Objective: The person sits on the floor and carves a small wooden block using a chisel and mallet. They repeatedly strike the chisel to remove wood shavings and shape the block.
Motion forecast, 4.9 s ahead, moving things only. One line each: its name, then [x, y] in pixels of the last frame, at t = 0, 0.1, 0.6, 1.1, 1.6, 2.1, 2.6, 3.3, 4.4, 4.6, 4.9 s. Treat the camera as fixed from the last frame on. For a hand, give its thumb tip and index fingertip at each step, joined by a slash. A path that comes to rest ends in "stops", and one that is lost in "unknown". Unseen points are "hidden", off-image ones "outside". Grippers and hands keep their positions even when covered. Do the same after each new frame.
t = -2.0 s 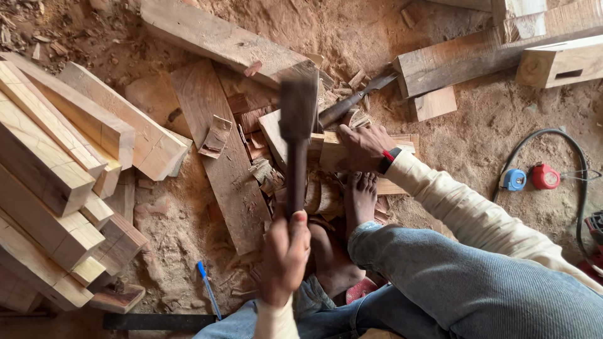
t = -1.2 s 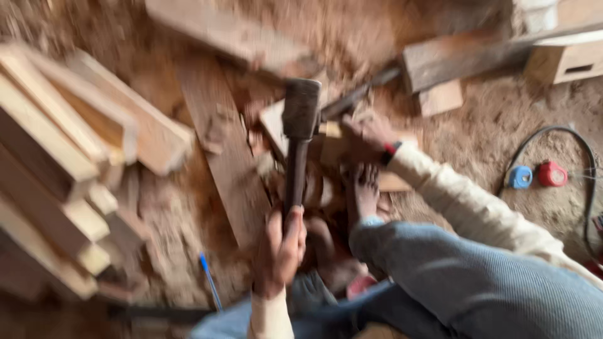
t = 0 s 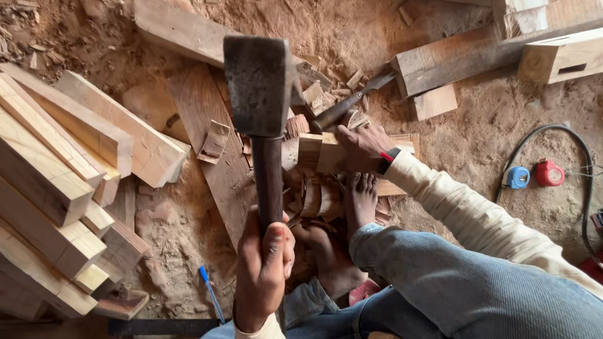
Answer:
adze hammer with dark wooden handle: [265, 141] [283, 144] [270, 135] [278, 138] [290, 135] [282, 143] [286, 207] [262, 227] [263, 227] [256, 220] [255, 189]
small notched wooden block: [334, 154] [334, 154] [334, 152] [335, 154] [336, 151] [334, 154] [356, 147] [351, 172] [336, 157] [335, 159] [332, 162]
left hand: [275, 228]/[285, 228] [290, 221]/[299, 225] [284, 218]/[293, 224] [287, 224]/[296, 231] [291, 221]/[298, 228] [287, 221]/[295, 228] [286, 265]/[278, 265] [272, 262]/[250, 256] [273, 254]/[252, 248] [267, 253]/[255, 251] [271, 240]/[285, 226]
right hand: [337, 169]/[341, 125] [336, 167]/[342, 131] [336, 167]/[343, 134] [336, 167]/[343, 133] [337, 163]/[341, 121] [338, 168]/[340, 126] [345, 150]/[342, 124] [355, 168]/[321, 152] [323, 168]/[326, 135] [330, 172]/[331, 136] [333, 176]/[331, 131]

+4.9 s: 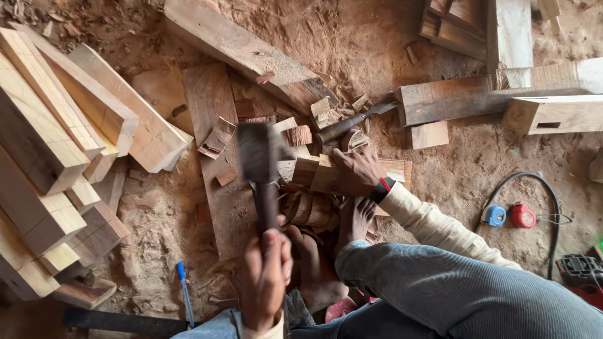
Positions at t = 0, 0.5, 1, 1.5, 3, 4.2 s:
adze hammer with dark wooden handle: [263, 186] [287, 146] [289, 145] [297, 149] [306, 152] [313, 166]
small notched wooden block: [332, 176] [336, 178] [337, 178] [337, 177] [340, 175] [346, 183]
left hand: [272, 237]/[285, 227] [292, 213]/[301, 211] [294, 212]/[303, 209] [299, 211]/[307, 212] [299, 214]/[305, 216] [309, 207]/[313, 213]
right hand: [331, 190]/[335, 147] [332, 191]/[340, 156] [332, 192]/[341, 153] [332, 192]/[342, 157] [333, 189]/[344, 155] [336, 190]/[348, 159]

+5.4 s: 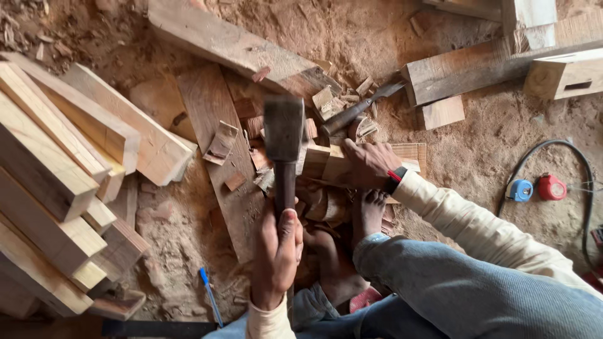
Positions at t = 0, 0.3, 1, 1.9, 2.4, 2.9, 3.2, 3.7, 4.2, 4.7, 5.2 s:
adze hammer with dark wooden handle: [285, 166] [316, 187] [250, 247] [235, 273] stops
small notched wooden block: [341, 167] [352, 171] [331, 156] [346, 125] [354, 140] [356, 146] [357, 156] [348, 155] [351, 150] [348, 148] [347, 147]
left hand: [288, 213]/[298, 208] [315, 219]/[319, 218] [259, 275]/[240, 269] [328, 218]/[322, 196] [281, 168]/[207, 142] [285, 187]/[271, 162] [264, 176]/[259, 160] [303, 216]/[315, 193] [322, 214]/[333, 195] [328, 209]/[333, 198] [266, 211]/[269, 206]
right hand: [344, 177]/[347, 131] [342, 181]/[353, 148] [317, 139]/[296, 115] [392, 109]/[387, 83] [395, 132]/[394, 119] [387, 146]/[382, 118] [392, 155]/[396, 110] [380, 165]/[394, 122] [378, 156]/[397, 118] [376, 154]/[394, 116] [375, 153]/[393, 115]

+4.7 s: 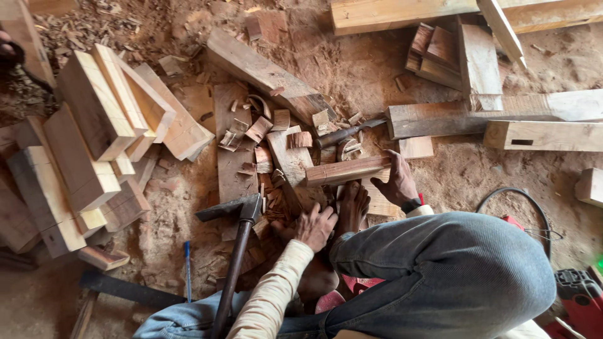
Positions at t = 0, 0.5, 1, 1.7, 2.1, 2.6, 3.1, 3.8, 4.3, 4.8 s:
adze hammer with dark wooden handle: [243, 234] [243, 234] [243, 234] [243, 234] [243, 234] [243, 234] [243, 234] [243, 234] [251, 221] [249, 219]
small notched wooden block: [350, 170] [349, 170] [349, 170] [350, 169] [347, 169] [349, 169] [341, 155] [344, 164] [336, 162] [343, 165]
left hand: [327, 226]/[332, 218] [276, 204]/[279, 199] [316, 238]/[331, 211] [327, 215]/[326, 212] [276, 159]/[280, 136] [281, 227]/[285, 214] [305, 164]/[305, 142] [269, 189]/[265, 183] [263, 232]/[241, 223] [262, 234]/[258, 236]
right hand: [371, 179]/[387, 148] [371, 179]/[386, 150] [372, 178]/[387, 147] [374, 177]/[389, 149] [372, 177]/[389, 148] [370, 176]/[389, 151] [368, 170]/[387, 153] [382, 173]/[380, 155] [351, 164]/[343, 148] [355, 137]/[344, 124]

